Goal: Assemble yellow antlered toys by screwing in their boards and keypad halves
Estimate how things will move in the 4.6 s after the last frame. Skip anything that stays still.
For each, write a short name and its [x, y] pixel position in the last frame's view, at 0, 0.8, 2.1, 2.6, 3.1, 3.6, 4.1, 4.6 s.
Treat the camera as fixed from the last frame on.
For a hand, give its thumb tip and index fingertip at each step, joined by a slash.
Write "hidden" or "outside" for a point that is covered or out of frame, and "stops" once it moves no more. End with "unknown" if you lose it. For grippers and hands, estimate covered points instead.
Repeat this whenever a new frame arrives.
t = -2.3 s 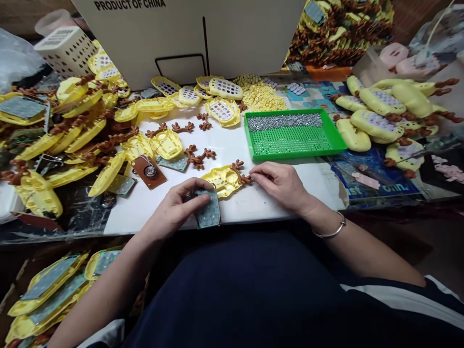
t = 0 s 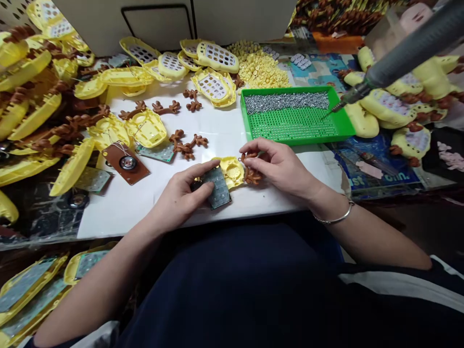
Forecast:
green and brown circuit board: [217, 188] [217, 187] [217, 188] [218, 188] [217, 188] [225, 188] [234, 158] [198, 146]
left hand: [220, 181]/[220, 162] [220, 182]/[220, 162] [220, 181]/[221, 162] [220, 182]/[223, 162] [219, 180]/[220, 161] [215, 172]/[222, 156] [232, 179]/[234, 164] [208, 157]/[226, 158]
right hand: [246, 159]/[241, 155] [241, 165]/[233, 160] [242, 162]/[236, 155] [239, 159]/[236, 157] [241, 165]/[241, 150] [233, 207]/[226, 185] [240, 153]/[236, 142] [207, 208]/[209, 188]

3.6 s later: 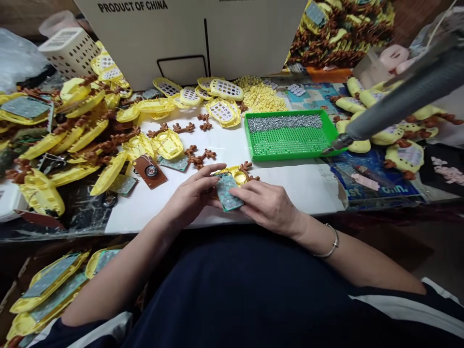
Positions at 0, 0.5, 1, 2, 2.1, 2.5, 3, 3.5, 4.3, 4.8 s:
green and brown circuit board: [229, 192] [236, 168] [208, 158] [206, 160] [204, 160] [205, 161] [207, 162] [215, 161] [244, 164] [254, 162]
small round black speaker: hidden hidden [217, 195] [242, 175] [240, 178] [241, 181] stops
left hand: [221, 178]/[227, 167] [235, 184]/[237, 173] [216, 167]/[230, 168] [221, 169]/[220, 170] [220, 170]/[218, 170] [219, 171]/[221, 171] [220, 170]/[221, 171] [226, 173]/[228, 173] [241, 187]/[246, 177] [237, 183]/[241, 186]
right hand: [236, 208]/[230, 190] [241, 164]/[238, 155] [214, 208]/[216, 192] [243, 174]/[240, 174] [242, 175]/[239, 175] [242, 181]/[239, 181] [241, 179]/[243, 183] [235, 175]/[234, 170] [249, 171]/[246, 168] [259, 167]/[260, 167]

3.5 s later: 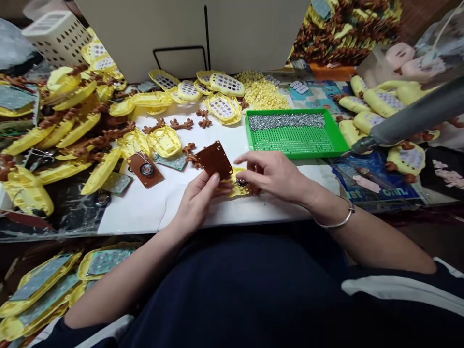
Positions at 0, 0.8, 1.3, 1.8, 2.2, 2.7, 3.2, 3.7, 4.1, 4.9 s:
yellow toy back shell with brown antlers: [238, 183] [227, 179] [227, 179] [228, 178] [230, 178] [228, 179] [227, 178] [225, 179] stops
green and brown circuit board: [215, 161] [244, 164] [254, 162] [254, 169] [252, 170] [253, 168] [252, 169] [244, 168] [239, 167] [235, 168]
left hand: [226, 174]/[228, 174] [241, 188]/[247, 177] [237, 183]/[241, 187] [235, 183]/[237, 186] [235, 184]/[234, 189] [235, 184]/[234, 189] [234, 182]/[235, 187] [232, 195]/[236, 189] [226, 194]/[237, 189] [226, 195]/[238, 189]
right hand: [235, 176]/[234, 170] [250, 172]/[246, 168] [260, 168]/[261, 168] [257, 173]/[258, 171] [256, 174]/[257, 172] [255, 170]/[258, 171] [255, 171]/[257, 171] [248, 168]/[250, 170] [241, 167]/[246, 169] [236, 167]/[242, 170]

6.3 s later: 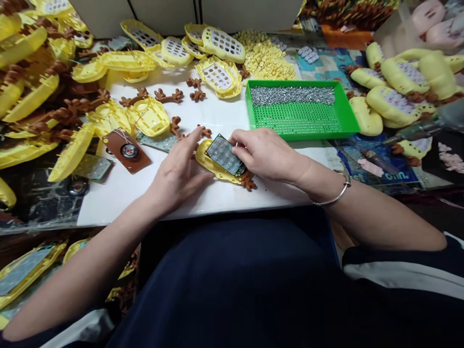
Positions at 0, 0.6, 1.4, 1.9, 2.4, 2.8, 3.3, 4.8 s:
yellow toy back shell with brown antlers: [220, 161] [236, 181] [233, 181] [234, 181] [246, 178] [254, 178] [255, 179] [251, 179]
green and brown circuit board: [225, 157] [237, 177] [237, 180] [237, 181] [250, 181] [255, 178] stops
grey electric screwdriver: [444, 120] [444, 120] [444, 120] [444, 120] [444, 120] [444, 120] outside [399, 50]
left hand: [213, 174]/[210, 136] [234, 195]/[228, 153] [235, 195]/[218, 146] [234, 195]/[217, 146] [246, 187]/[250, 183] [250, 186]/[250, 183] [250, 186]/[252, 184] [250, 188]/[247, 187]
right hand: [233, 149]/[231, 149] [240, 167]/[235, 170] [241, 188]/[233, 173] stops

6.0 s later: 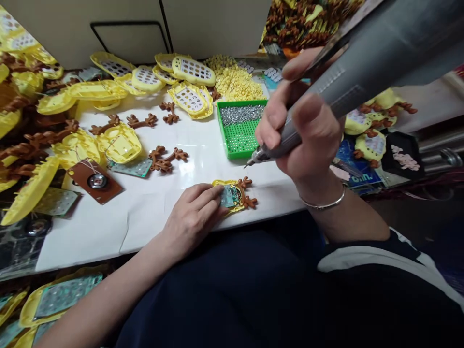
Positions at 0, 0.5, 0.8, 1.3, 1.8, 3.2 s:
yellow toy back shell with brown antlers: [225, 197] [230, 194] [240, 188] [236, 191] stops
green and brown circuit board: [228, 196] [230, 193] [241, 187] [236, 190] stops
grey electric screwdriver: [355, 77] [353, 16] [355, 21] [370, 3] [363, 13] [326, 107]
left hand: [225, 206]/[224, 205] [217, 207]/[222, 196] [232, 202]/[234, 192] [228, 204]/[226, 175] [225, 204]/[223, 176] [223, 207]/[215, 169]
right hand: [288, 101]/[287, 78] [294, 54]/[293, 55] [291, 57]/[293, 62] [307, 38]/[306, 42] [292, 54]/[298, 53] unknown

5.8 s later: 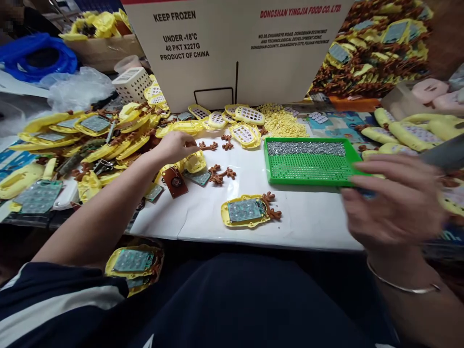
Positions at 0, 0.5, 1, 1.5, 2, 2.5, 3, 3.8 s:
yellow toy front shell with keypad holes: [233, 110] [233, 110] [233, 113] [223, 135] [219, 168] [235, 186] [226, 179] [230, 185]
small white rubber keypad: [318, 117] [318, 117] [305, 121] [289, 125] [269, 131] [248, 153] [224, 177] [230, 181]
left hand: [198, 148]/[195, 150] [237, 134]/[237, 128] [244, 129]/[237, 116] [226, 118]/[225, 117] [204, 161]/[209, 146] [209, 168]/[231, 156] [202, 165]/[232, 156] [205, 162]/[234, 158]
right hand: [333, 180]/[341, 174] [278, 137]/[273, 140] [311, 107]/[309, 109] unknown

